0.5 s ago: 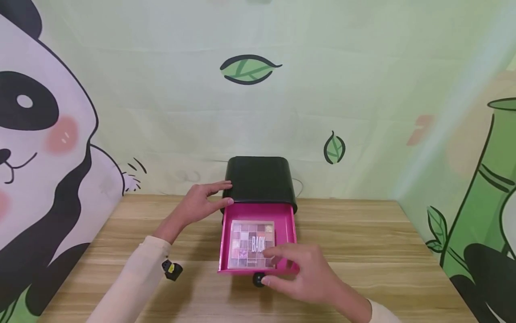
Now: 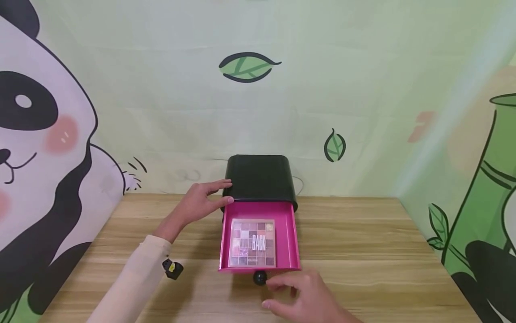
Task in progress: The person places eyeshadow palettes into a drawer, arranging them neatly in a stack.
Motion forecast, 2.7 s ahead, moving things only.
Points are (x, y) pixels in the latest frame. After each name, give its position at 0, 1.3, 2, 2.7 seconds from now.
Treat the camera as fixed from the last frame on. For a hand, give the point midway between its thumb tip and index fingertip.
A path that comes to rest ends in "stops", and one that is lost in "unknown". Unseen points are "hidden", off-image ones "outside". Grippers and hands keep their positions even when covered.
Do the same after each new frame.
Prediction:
pink drawer with black knob: (260, 238) (259, 238) (261, 231) (260, 220)
right hand: (260, 283) (254, 274) (257, 256) (256, 235)

